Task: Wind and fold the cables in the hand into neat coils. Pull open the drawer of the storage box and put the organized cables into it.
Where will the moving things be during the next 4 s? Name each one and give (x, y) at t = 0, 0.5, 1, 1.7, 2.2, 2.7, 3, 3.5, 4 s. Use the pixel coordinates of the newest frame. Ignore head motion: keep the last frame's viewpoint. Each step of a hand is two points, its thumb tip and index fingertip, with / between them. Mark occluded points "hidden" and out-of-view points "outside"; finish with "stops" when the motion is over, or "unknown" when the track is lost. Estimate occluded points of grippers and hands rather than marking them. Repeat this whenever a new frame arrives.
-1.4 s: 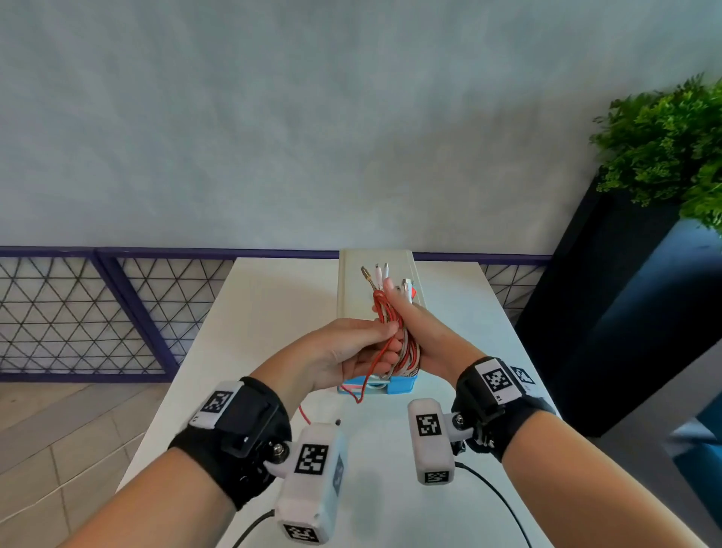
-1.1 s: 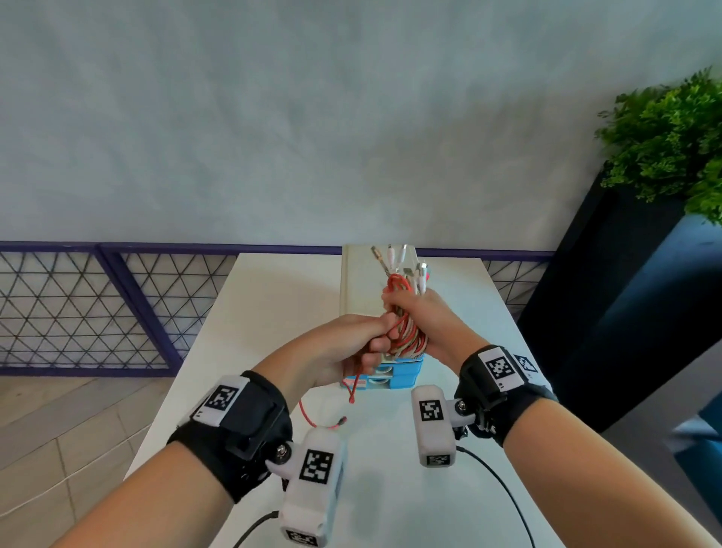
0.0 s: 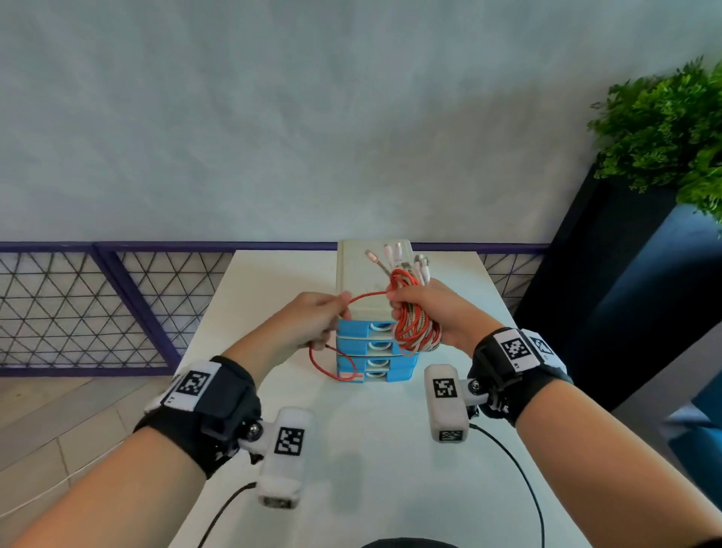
red and white cable bundle: (412, 311) (397, 310) (429, 285) (397, 328) (382, 315) (394, 353) (394, 362) (367, 351) (379, 352)
left hand: (349, 290)/(349, 316) (395, 297)/(398, 311) (366, 343)/(365, 361) (364, 299)/(368, 308) (372, 299)/(376, 293) (360, 350)/(386, 290) (364, 330)/(373, 322) (362, 346)/(359, 335) (389, 374)/(389, 324)
right hand: (388, 298)/(387, 297) (374, 263)/(385, 306) (410, 264)/(414, 268) (377, 319)/(376, 315) (354, 303)/(347, 303) (368, 346)/(360, 344) (363, 359)/(357, 365) (372, 379)/(383, 335) (392, 366)/(388, 343)

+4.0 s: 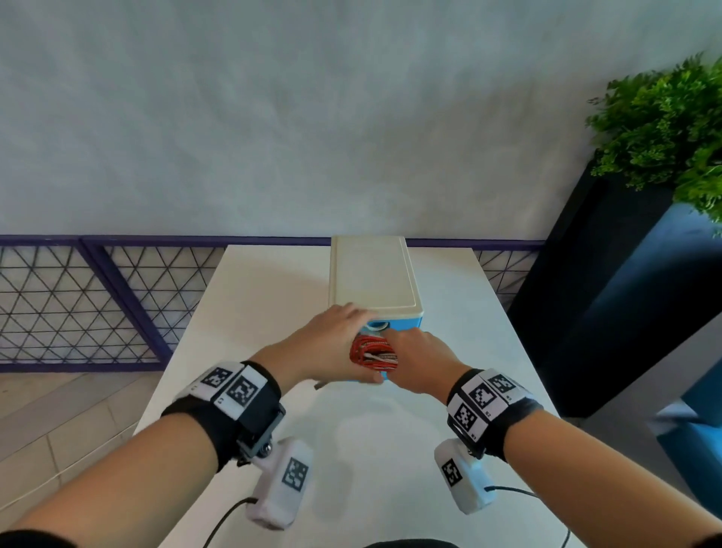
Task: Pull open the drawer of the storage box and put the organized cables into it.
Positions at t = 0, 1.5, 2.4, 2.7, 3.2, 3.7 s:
red and white cable bundle: (372, 351) (394, 343) (370, 336) (374, 344) (375, 353) (371, 340)
blue plastic drawer: (381, 325) (381, 325) (381, 325) (381, 325) (381, 325) (381, 367)
left hand: (382, 375)/(382, 323) (350, 373)/(357, 304) (357, 334)/(364, 306) (363, 332)/(367, 323) (364, 401)/(365, 309) (363, 375)/(362, 314)
right hand: (386, 366)/(382, 343) (429, 366)/(428, 353) (344, 356)/(388, 332) (383, 362)/(385, 330) (370, 344)/(363, 335) (374, 332)/(369, 300)

